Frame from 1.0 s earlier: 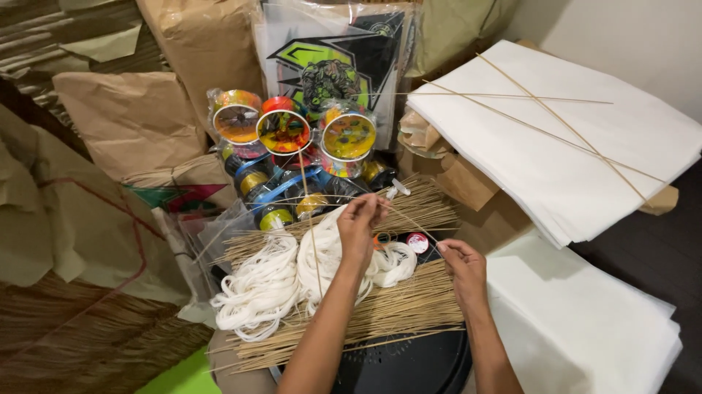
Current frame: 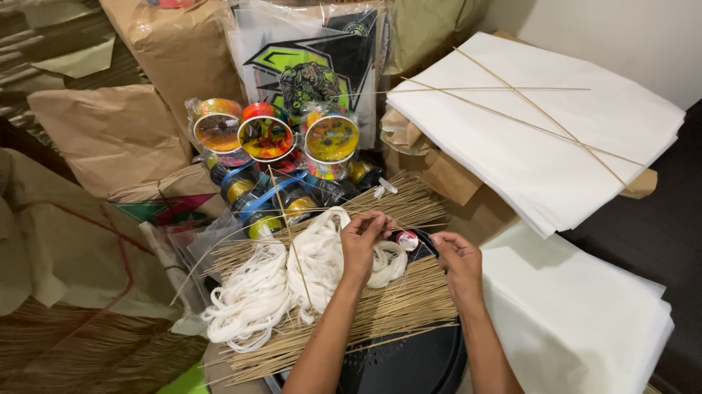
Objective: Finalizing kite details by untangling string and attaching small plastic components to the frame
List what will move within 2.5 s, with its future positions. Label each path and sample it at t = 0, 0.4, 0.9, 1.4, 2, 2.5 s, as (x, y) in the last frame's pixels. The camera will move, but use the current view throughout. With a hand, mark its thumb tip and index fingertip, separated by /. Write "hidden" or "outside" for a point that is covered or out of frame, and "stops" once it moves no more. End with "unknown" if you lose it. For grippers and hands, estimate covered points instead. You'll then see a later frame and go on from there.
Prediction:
left hand: (382, 217)/(382, 215) (379, 214)/(379, 211) (406, 230)/(405, 225) stops
right hand: (434, 239)/(433, 235) (423, 243)/(422, 239) (421, 245)/(421, 241) (428, 242)/(426, 239) (434, 237)/(431, 236) (426, 245)/(424, 244)

